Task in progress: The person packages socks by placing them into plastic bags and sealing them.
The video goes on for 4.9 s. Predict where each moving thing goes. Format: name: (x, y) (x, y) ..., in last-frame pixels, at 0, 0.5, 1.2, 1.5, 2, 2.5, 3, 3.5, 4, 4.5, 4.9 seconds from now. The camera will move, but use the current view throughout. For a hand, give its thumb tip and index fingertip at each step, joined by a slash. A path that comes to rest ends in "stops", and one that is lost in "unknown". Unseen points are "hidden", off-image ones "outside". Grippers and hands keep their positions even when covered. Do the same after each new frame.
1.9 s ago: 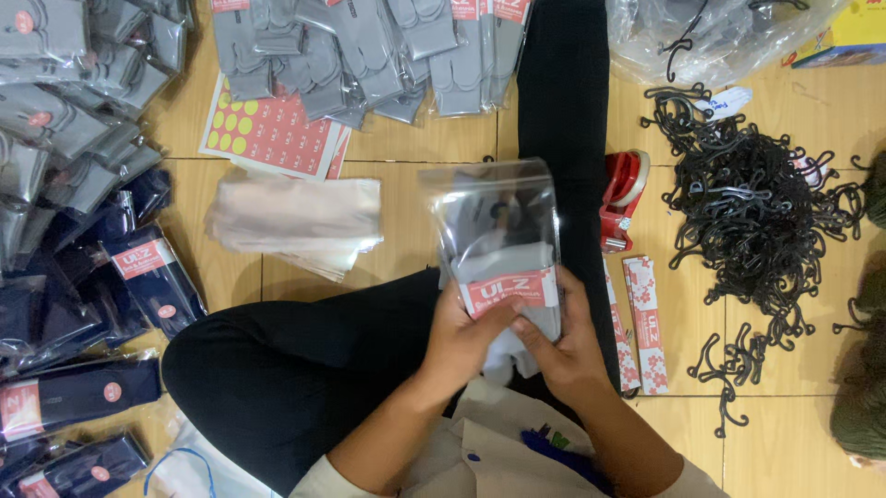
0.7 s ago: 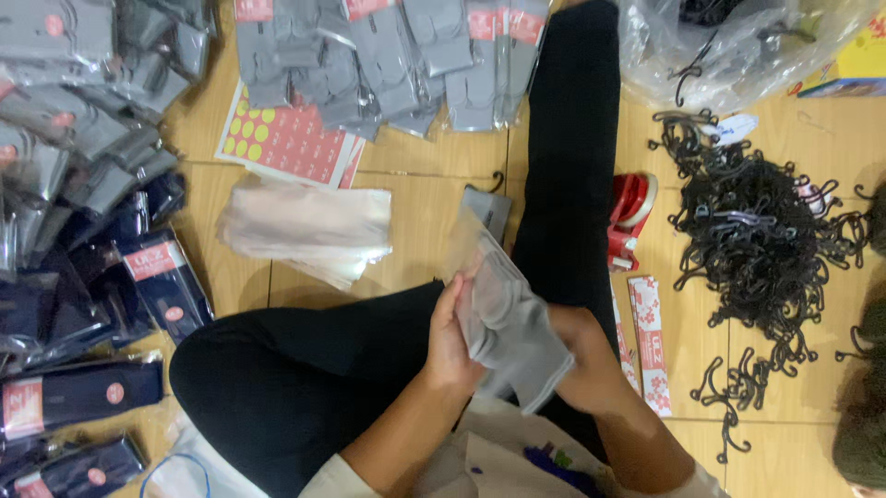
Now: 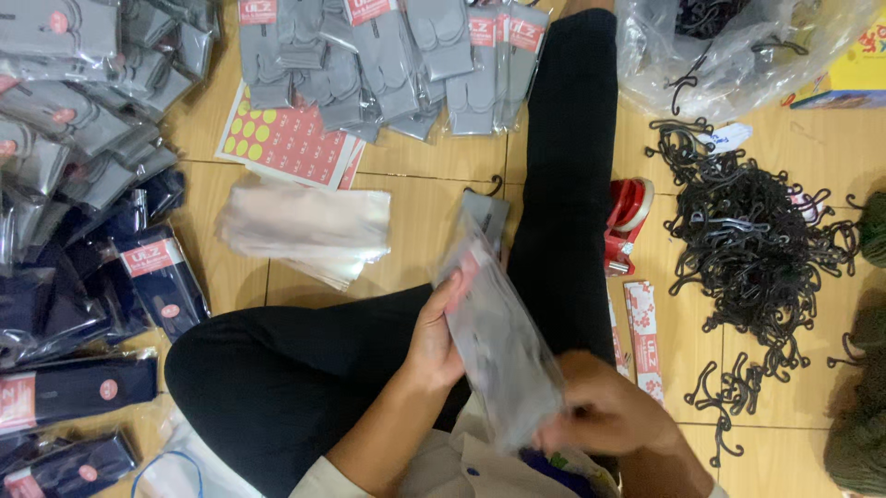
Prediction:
grey socks in clear plastic bag: (498, 343) (525, 355) (469, 322) (522, 271) (555, 335) (555, 342) (542, 347) (533, 348) (523, 268) (468, 100) (468, 100)
grey socks with black hook: (482, 221) (482, 221) (482, 221) (482, 221) (482, 221) (482, 221) (482, 221) (482, 221) (482, 221) (477, 247) (478, 233)
left hand: (461, 274)/(488, 255) (519, 318)/(510, 289) (410, 234)/(402, 222) (480, 325)/(512, 282) (514, 292)/(537, 283) (507, 281)/(518, 255) (522, 291)/(526, 277) (513, 290)/(517, 279) (511, 263)/(528, 234) (469, 229)/(444, 208) (471, 234)/(462, 220)
right hand: (552, 421)/(550, 435) (545, 308)/(546, 297) (508, 376)/(508, 331) (559, 360)/(590, 261) (601, 285)/(598, 301) (605, 275)/(584, 297) (629, 256)/(634, 249) (606, 276)/(603, 277) (560, 278)/(589, 220) (559, 281)/(563, 255) (541, 280)/(563, 234)

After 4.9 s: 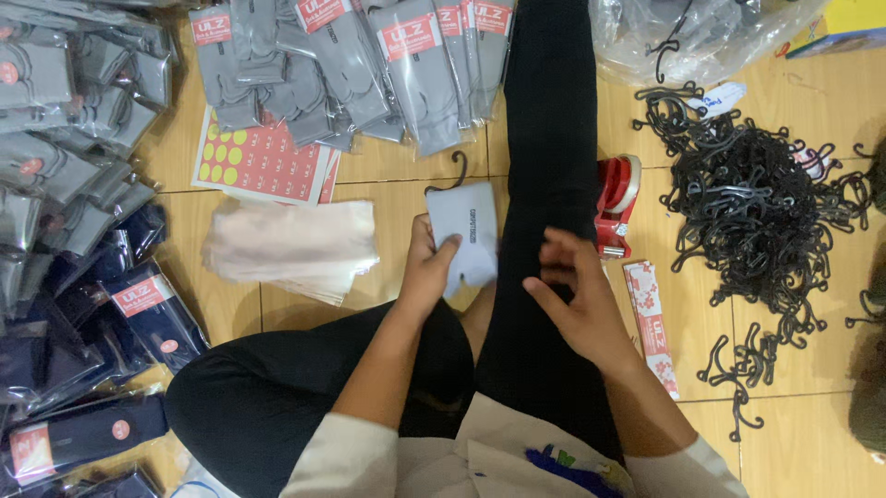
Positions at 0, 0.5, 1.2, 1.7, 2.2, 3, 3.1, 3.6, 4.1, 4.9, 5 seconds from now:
grey socks with black hook: (465, 235) (533, 358) (543, 359) (545, 361) (547, 363) (557, 364) (560, 362) (553, 370) (541, 362) (539, 357) (535, 358)
pink and white paper label band: (649, 326) (649, 326) (655, 331) (543, 318) (543, 321) (541, 328) (542, 322) (555, 336) (544, 340) (534, 355) (528, 356)
left hand: (456, 239)/(446, 224) (522, 298)/(521, 293) (555, 324)/(538, 309) (541, 336)/(531, 308) (542, 306)/(525, 285) (511, 318)/(499, 298) (478, 321)/(463, 312) (549, 343)/(546, 327) (536, 346)/(536, 347) (528, 356)/(542, 363) (520, 354)/(538, 362)
right hand: (529, 285)/(547, 234) (594, 374)/(588, 348) (677, 334)/(685, 340) (578, 315)/(579, 294) (577, 318)/(599, 278) (572, 329)/(613, 286) (575, 328)/(620, 287) (562, 337)/(604, 293) (612, 241)/(607, 243) (575, 332)/(550, 330) (572, 338)/(541, 309)

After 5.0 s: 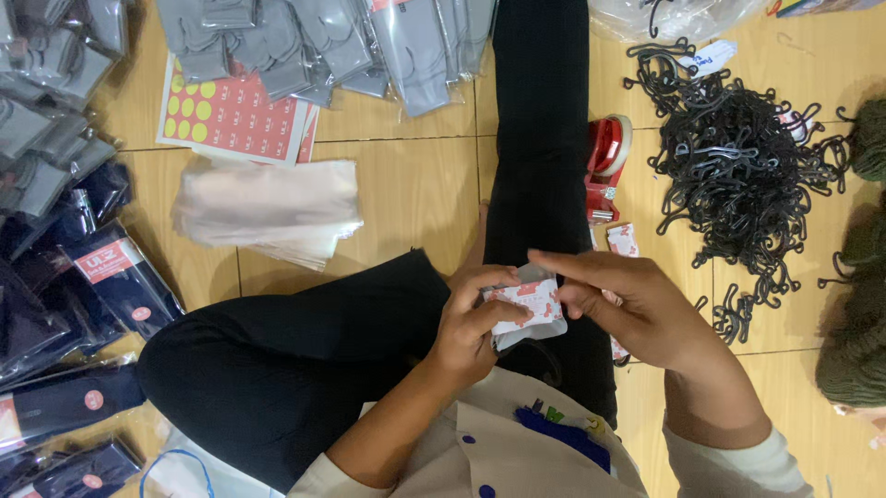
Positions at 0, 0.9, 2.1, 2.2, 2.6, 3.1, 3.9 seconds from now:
grey socks with black hook: (527, 313) (511, 285) (560, 288) (552, 284) (482, 320) (478, 302) (464, 284)
pink and white paper label band: (523, 304) (505, 288) (553, 253) (539, 252) (466, 297) (468, 279) (458, 258)
clear plastic bag: hidden hidden (281, 245) (297, 251) (361, 232) (382, 232) (447, 220)
left hand: (512, 308)/(531, 316) (494, 319)/(488, 268) (247, 226)/(236, 233) (276, 227)/(256, 234) (344, 227)/(327, 227) (442, 246)/(419, 208) (473, 258)/(445, 226)
right hand: (566, 289)/(535, 260) (548, 305)/(538, 275) (573, 247)/(571, 221) (560, 251)/(563, 209) (490, 304)/(477, 252) (483, 277)/(484, 230) (477, 302)/(502, 248)

